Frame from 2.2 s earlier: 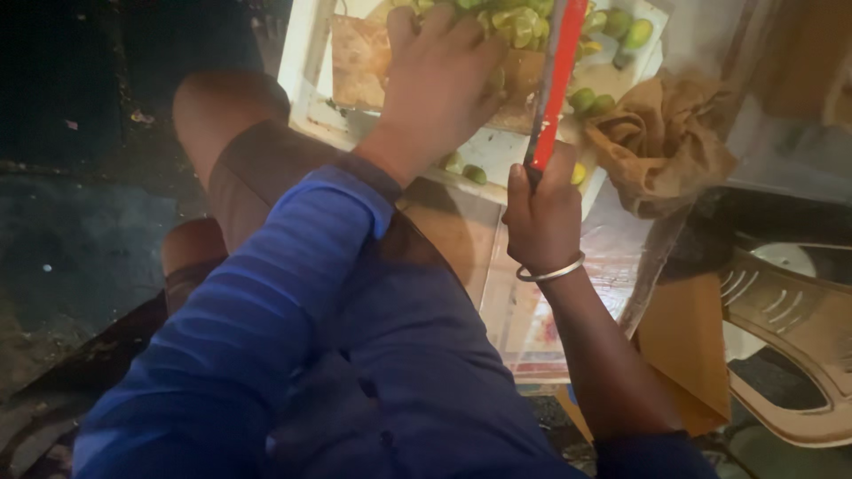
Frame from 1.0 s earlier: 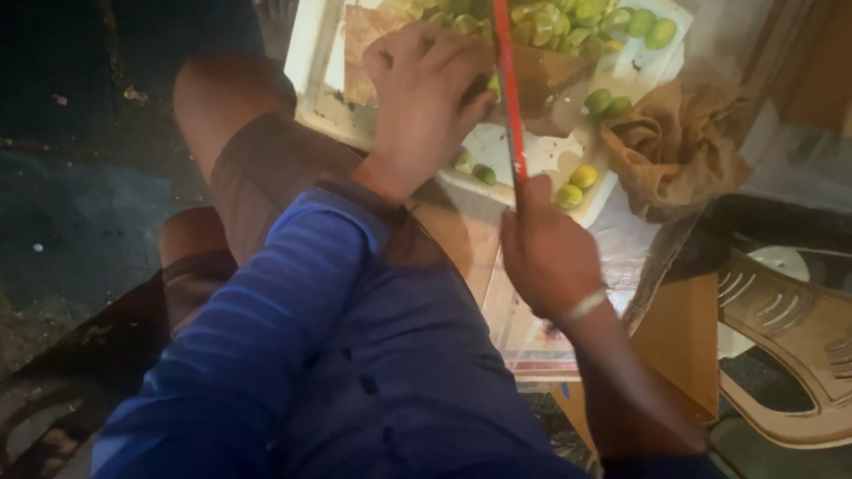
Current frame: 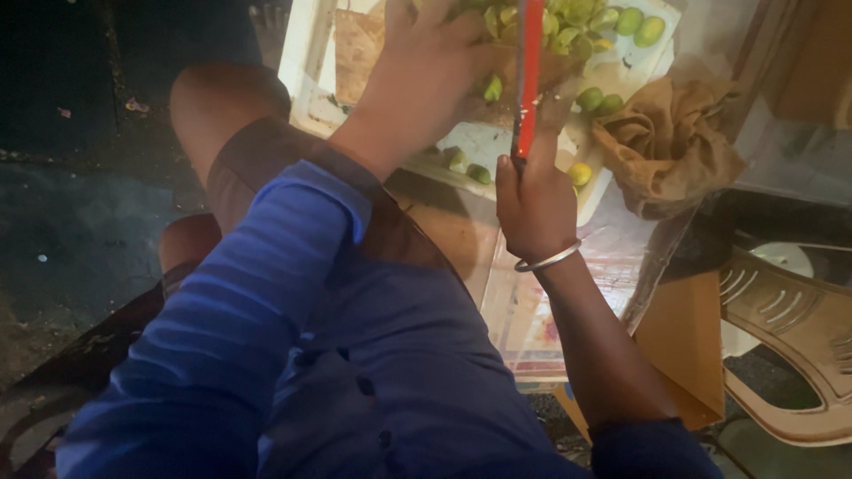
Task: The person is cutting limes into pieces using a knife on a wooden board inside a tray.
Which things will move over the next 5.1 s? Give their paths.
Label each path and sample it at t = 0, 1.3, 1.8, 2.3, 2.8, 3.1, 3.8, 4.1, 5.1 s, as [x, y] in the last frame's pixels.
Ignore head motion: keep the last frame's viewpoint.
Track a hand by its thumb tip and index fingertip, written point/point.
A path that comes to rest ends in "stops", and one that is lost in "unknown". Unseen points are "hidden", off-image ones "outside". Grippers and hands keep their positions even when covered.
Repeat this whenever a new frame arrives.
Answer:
red-bladed knife: [527, 82] [479, 85] [476, 68] [425, 87] [578, 60] [644, 46] [573, 82] [553, 74] [490, 83]
green lime: [493, 88] [469, 91] [476, 95] [470, 81] hidden hidden hidden hidden hidden
green lime: [590, 98] [590, 98] [590, 98] [590, 98] [590, 98] [590, 98] [510, 123] [500, 116] [468, 93]
left hand: [478, 107]/[501, 72] [458, 111]/[458, 87] [456, 112]/[456, 86] [396, 53]/[344, 2] [413, 79]/[382, 22] [418, 81]/[391, 32] [495, 121]/[492, 81] [491, 134]/[494, 95] [461, 109]/[460, 77]
right hand: [502, 161]/[525, 141] [469, 169]/[494, 159] [460, 155]/[485, 137] [445, 169]/[454, 146] [568, 116]/[590, 90] [606, 103]/[632, 78] [516, 134]/[565, 83] [511, 129]/[546, 85] [474, 147]/[490, 133]

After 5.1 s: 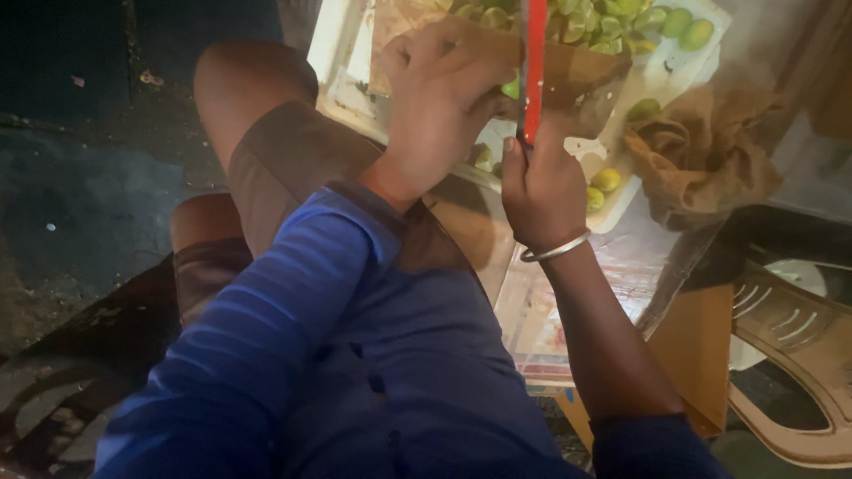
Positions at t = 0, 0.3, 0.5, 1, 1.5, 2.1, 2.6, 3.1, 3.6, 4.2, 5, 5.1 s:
red-bladed knife: [532, 77] [531, 67] [529, 90] [521, 90] [518, 77] [504, 87] [493, 74] [588, 87] [557, 78] [535, 102] [472, 57] [476, 60]
green lime: [513, 87] [513, 87] [514, 91] [522, 91] [521, 85] [532, 93] [532, 93] [540, 101] hidden hidden [509, 95] [509, 95]
left hand: [502, 103]/[507, 70] [500, 102]/[502, 83] [496, 103]/[506, 82] [505, 112]/[505, 89] [486, 104]/[498, 66] [480, 97]/[484, 62] [481, 103]/[478, 83] [532, 120]/[543, 73] [515, 142]/[527, 105] [503, 112]/[520, 82] [471, 78]/[429, 7] [446, 69]/[408, 11]
right hand: [510, 143]/[527, 129] [508, 125]/[533, 104] [509, 171]/[534, 156] [499, 168]/[523, 153] [500, 156]/[523, 146] [491, 162]/[514, 147] [479, 153]/[501, 141] [549, 168]/[571, 154] [530, 154]/[554, 139] [525, 202]/[551, 185] [484, 168]/[498, 138] [488, 165]/[503, 145]

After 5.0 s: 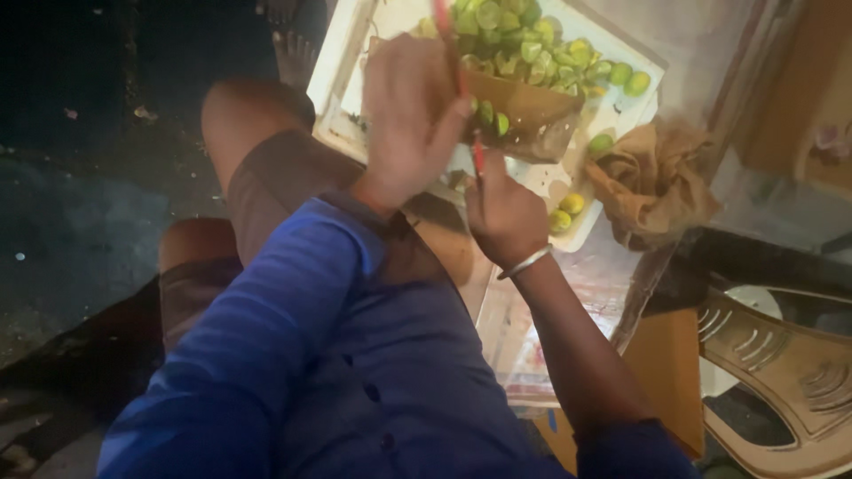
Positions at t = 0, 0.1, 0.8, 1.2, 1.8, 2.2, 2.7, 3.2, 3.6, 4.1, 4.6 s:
red-bladed knife: [461, 87] [463, 89] [610, 127] [610, 116] [601, 120] [542, 85] [525, 102] [515, 106] [514, 115] [507, 124] [495, 86]
yellow-green lime: [559, 221] [559, 221] [559, 221] [560, 208] [551, 184] [503, 122] [495, 107] stops
left hand: [462, 101]/[428, 42] [440, 94]/[410, 44] [442, 110]/[424, 57] [452, 140]/[452, 104] [461, 142]/[459, 129] [489, 145]/[502, 105] [485, 126]/[497, 85] [485, 128]/[491, 91] [484, 124]/[488, 94] [484, 125]/[491, 92] [482, 125]/[484, 89]
right hand: [472, 182]/[484, 156] [475, 181]/[488, 164] [564, 211]/[596, 189] [548, 205]/[585, 185] [535, 185]/[567, 174] [494, 135]/[519, 100] [506, 178]/[524, 158] [495, 180]/[519, 172] [494, 189]/[517, 180] [496, 207]/[521, 191] [483, 159]/[508, 142]

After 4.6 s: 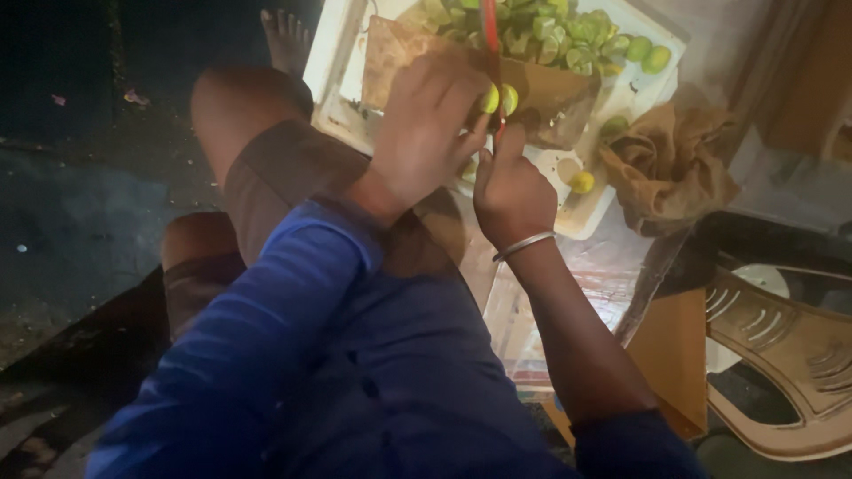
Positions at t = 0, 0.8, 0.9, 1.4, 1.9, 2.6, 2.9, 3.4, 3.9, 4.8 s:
red-bladed knife: [495, 77] [482, 72] [485, 65] [484, 56] [483, 110] [531, 62] [575, 18] [550, 10] [556, 60] [520, 122]
yellow-green lime: [498, 100] [476, 102] [477, 99] [477, 103] [479, 110] [482, 104] [489, 105] [507, 103] [512, 114] [510, 114]
left hand: [481, 123]/[483, 85] [462, 122]/[466, 86] [463, 119]/[464, 81] [462, 121]/[463, 91] [463, 130]/[466, 97] [460, 123]/[460, 88] [464, 128]/[465, 78] [474, 127]/[480, 90] [497, 131]/[503, 99] [496, 133]/[506, 90]
right hand: [482, 156]/[509, 137] [472, 156]/[497, 135] [472, 154]/[495, 138] [467, 149]/[490, 135] [478, 211]/[499, 201] [499, 161]/[520, 152] [519, 122]/[561, 94] [526, 121]/[554, 81] [522, 162]/[539, 144] [522, 227]/[548, 214]

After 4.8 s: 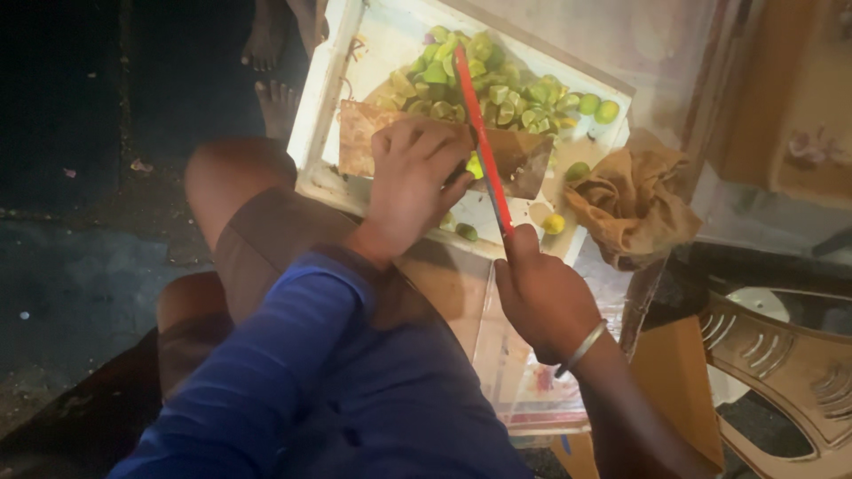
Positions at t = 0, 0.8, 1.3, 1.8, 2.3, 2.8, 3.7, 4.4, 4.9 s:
red-bladed knife: [489, 170] [433, 135] [526, 112] [619, 56] [629, 84] [484, 104] [459, 135] [449, 131] [459, 188]
yellow-green lime: [475, 166] [462, 154] hidden hidden hidden hidden hidden hidden hidden
green lime: [588, 104] [588, 104] [588, 104] [588, 104] [557, 121] [447, 168] [440, 156] [437, 156] [433, 155]
left hand: [466, 183]/[469, 147] [412, 142]/[387, 99] [414, 141]/[376, 96] [411, 142]/[376, 103] [441, 170]/[446, 134] [446, 181]/[444, 155] [436, 178]/[437, 140] [432, 171]/[426, 152] [430, 167]/[428, 149]
right hand: [500, 267]/[524, 253] [455, 233]/[467, 215] [533, 199]/[547, 181] [595, 113]/[620, 90] [560, 143]/[604, 95] [462, 179]/[483, 129] [449, 216]/[465, 188] [439, 204]/[461, 180] [461, 288]/[482, 272]

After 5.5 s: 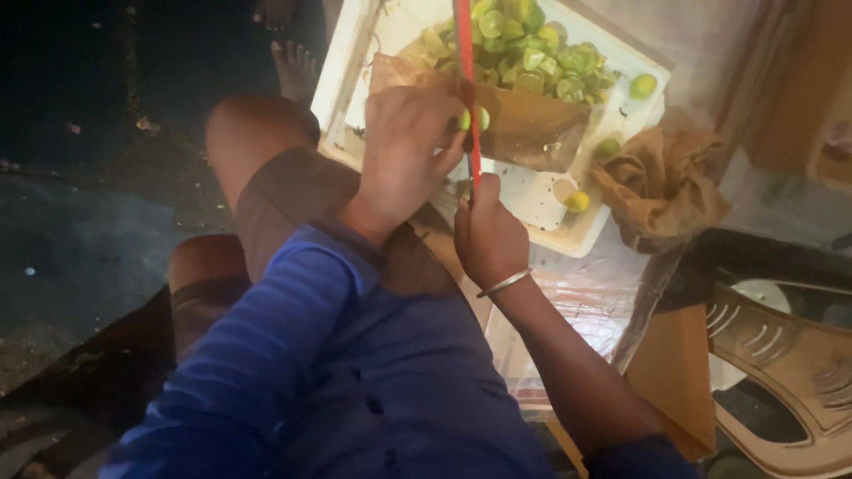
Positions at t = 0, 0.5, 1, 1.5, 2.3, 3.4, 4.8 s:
red-bladed knife: [470, 106] [468, 107] [467, 129] [459, 106] [523, 108] [490, 133] [562, 96]
green lime: [471, 120] [451, 111] [453, 113] [445, 113] [493, 114] [476, 118] hidden
left hand: [461, 136]/[459, 106] [441, 134]/[446, 91] [440, 130]/[442, 103] [437, 132]/[435, 102] [497, 133]/[502, 90] [467, 130]/[474, 98] [449, 143]/[423, 79]
right hand: [461, 204]/[481, 188] [460, 194]/[479, 174] [468, 234]/[488, 211] [448, 184]/[466, 163] [492, 187]/[511, 169] [483, 226]/[507, 208] [548, 180]/[567, 160]

